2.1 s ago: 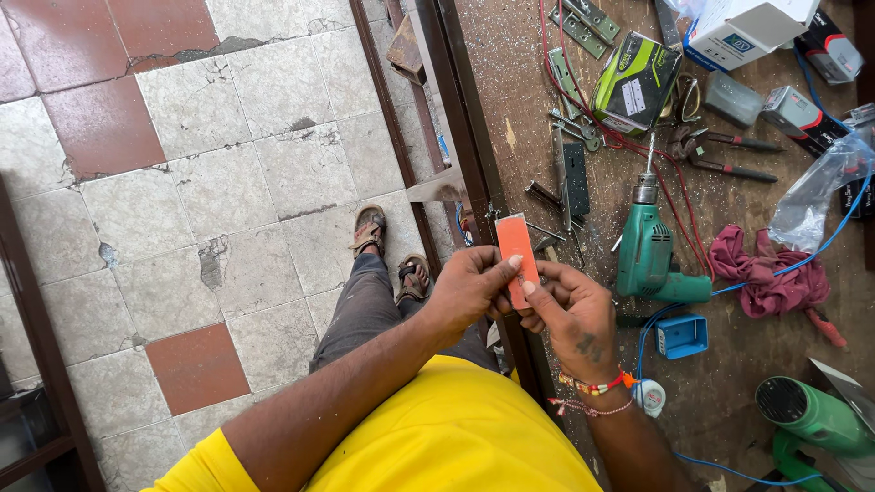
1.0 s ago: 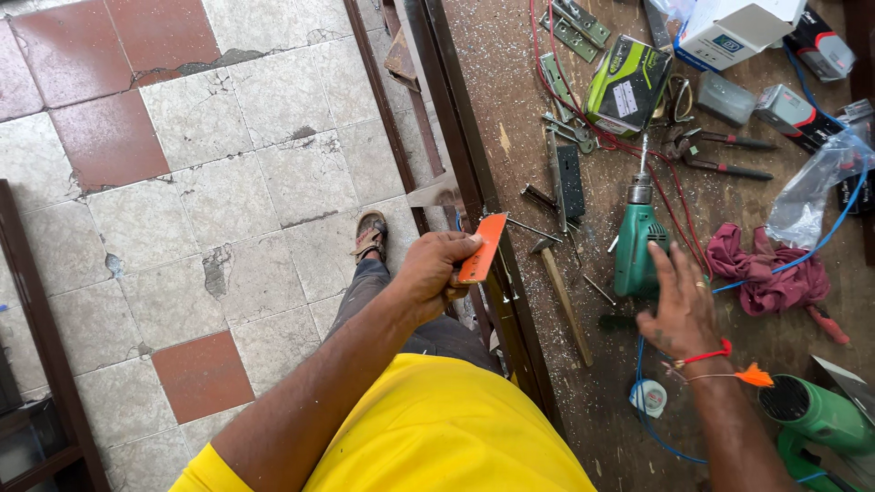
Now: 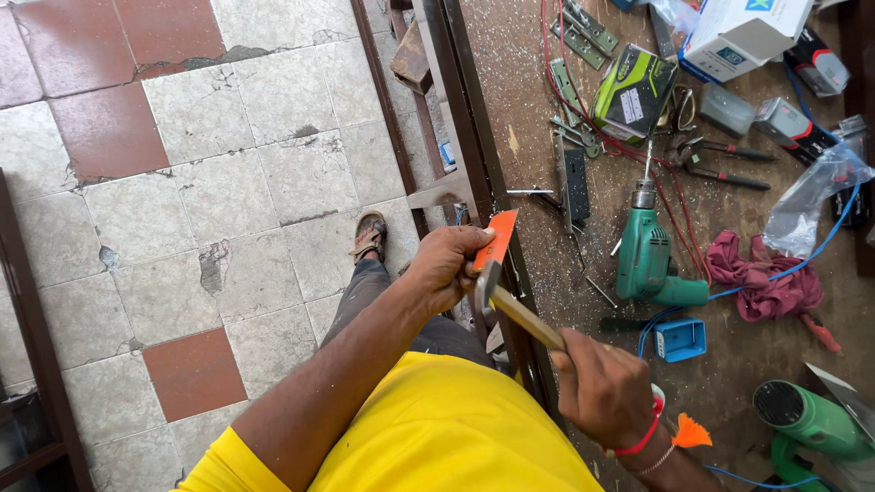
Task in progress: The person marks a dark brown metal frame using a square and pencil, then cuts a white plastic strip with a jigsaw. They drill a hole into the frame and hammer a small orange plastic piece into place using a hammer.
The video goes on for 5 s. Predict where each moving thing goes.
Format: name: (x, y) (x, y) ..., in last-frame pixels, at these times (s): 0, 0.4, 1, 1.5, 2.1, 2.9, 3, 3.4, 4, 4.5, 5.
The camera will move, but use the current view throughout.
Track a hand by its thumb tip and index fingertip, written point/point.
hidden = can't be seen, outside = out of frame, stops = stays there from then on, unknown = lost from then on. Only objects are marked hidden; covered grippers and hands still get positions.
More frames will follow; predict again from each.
flat orange plastic piece: (496, 239) (491, 239) (488, 237) (497, 233) (513, 273) (534, 255) (528, 256) (544, 260) (546, 253) (542, 253) (541, 262)
wooden-handled hammer: (522, 314) (510, 391) (499, 357) hidden (665, 286) (583, 247) (546, 263) (559, 279) (476, 279) (444, 262) (460, 269)
left hand: (488, 230)/(485, 242) (485, 230)/(479, 241) (481, 226)/(474, 238) (486, 228)/(485, 237) (504, 292)/(496, 278) (526, 267)/(521, 260) (526, 259)/(519, 259) (539, 263)/(546, 264) (538, 255)/(542, 262) (533, 249)/(542, 268) (545, 253)/(544, 250)
right hand: (556, 353)/(560, 334) (545, 368)/(547, 357) (542, 369)/(550, 347) (555, 351)/(556, 339) (539, 318)/(547, 311) (541, 272)/(555, 276) (537, 279)/(547, 278) (560, 289)/(576, 279) (561, 285)/(560, 277) (550, 273)/(556, 289) (534, 311)/(556, 277)

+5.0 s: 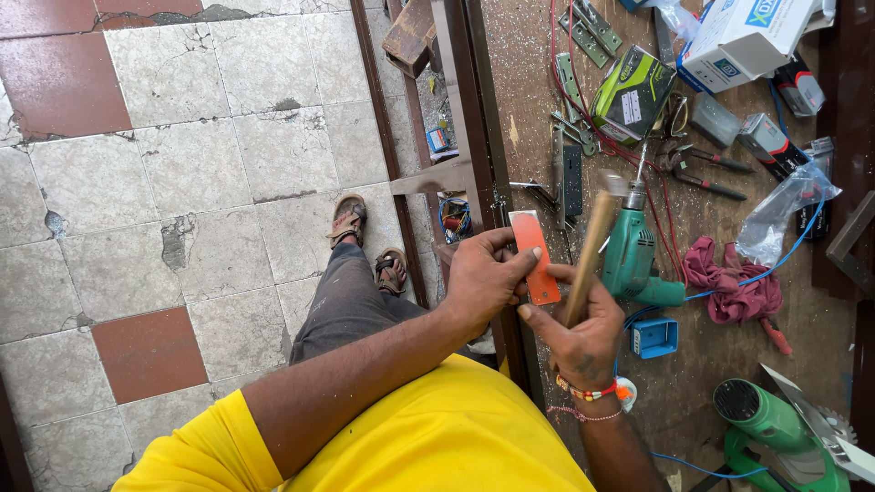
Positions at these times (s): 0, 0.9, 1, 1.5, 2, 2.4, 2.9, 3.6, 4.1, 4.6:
flat orange plastic piece: (533, 256) (536, 230) (535, 229) (531, 230) (526, 226) (516, 211) (514, 205) (518, 206) (520, 210) (516, 203)
wooden-handled hammer: (592, 249) (570, 187) (570, 185) (562, 190) (591, 267) (570, 267) (609, 274) (596, 270) (586, 256) (623, 270)
left hand: (538, 248)/(536, 244) (534, 241)/(529, 257) (526, 253)/(504, 234) (520, 249)/(511, 195) (511, 236)/(516, 203) (508, 228)/(512, 192) (513, 227)/(510, 188) (511, 227)/(511, 188) stops
right hand: (524, 304)/(547, 271) (552, 233)/(567, 254) (550, 230)/(565, 253) (547, 232)/(563, 261) (587, 307)/(592, 295) (575, 301)/(583, 288) (600, 309)/(602, 294) (597, 302)/(600, 288) (597, 302)/(607, 290) (618, 302)/(624, 293)

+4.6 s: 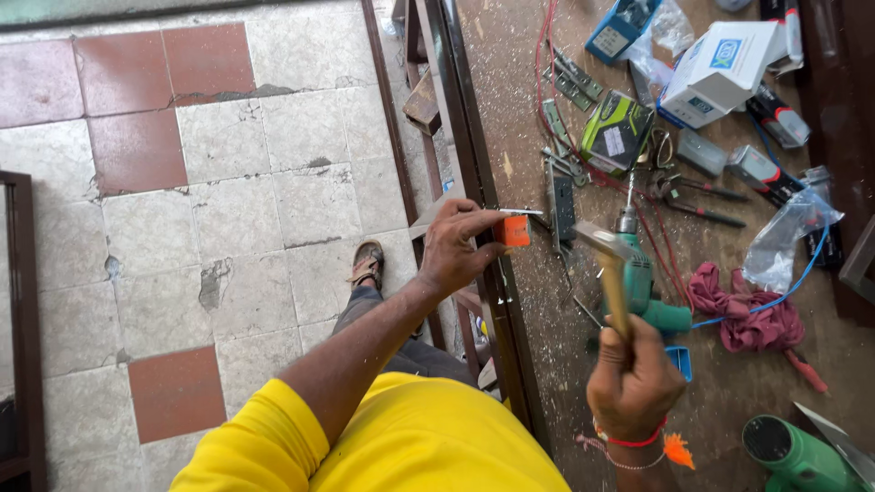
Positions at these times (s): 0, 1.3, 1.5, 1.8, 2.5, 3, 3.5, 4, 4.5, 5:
flat orange plastic piece: (513, 231) (539, 329) (533, 323) (511, 285) (508, 260) (502, 261) stops
wooden-handled hammer: (612, 287) (596, 292) (604, 286) (571, 294) (539, 242) (530, 243) (532, 247) (536, 244) (527, 241) (571, 308)
left hand: (506, 249)/(508, 217) (514, 320)/(532, 301) (509, 303)/(525, 272) (504, 272)/(510, 263) (494, 258)/(503, 279) (493, 264)/(497, 280) (503, 288)/(500, 241) (503, 285)/(499, 240) (503, 283)/(502, 240) (501, 276)/(505, 244)
right hand: (610, 318)/(616, 309) (562, 336)/(561, 325) (548, 340)/(549, 322) (541, 315)/(529, 301) (522, 281)/(529, 295) (514, 278)/(522, 291) (515, 281)/(525, 294) (513, 277)/(523, 297) (512, 276)/(520, 290) (558, 324)/(552, 326)

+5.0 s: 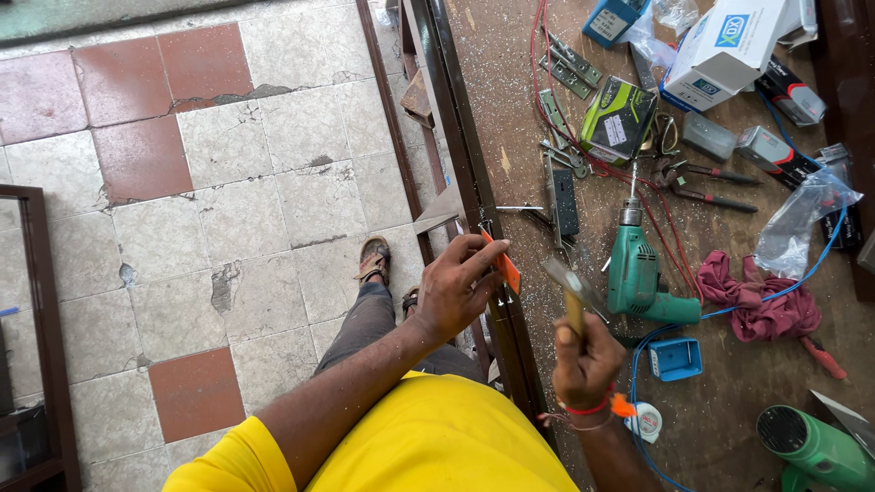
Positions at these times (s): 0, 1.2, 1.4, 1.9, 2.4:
wooden-handled hammer: (574, 305) (583, 366) (592, 371) (580, 359) (576, 358)
right hand: (561, 321)/(556, 323) (577, 358)/(586, 353) (589, 352)/(594, 353) (572, 353)/(581, 355) (568, 353)/(576, 357)

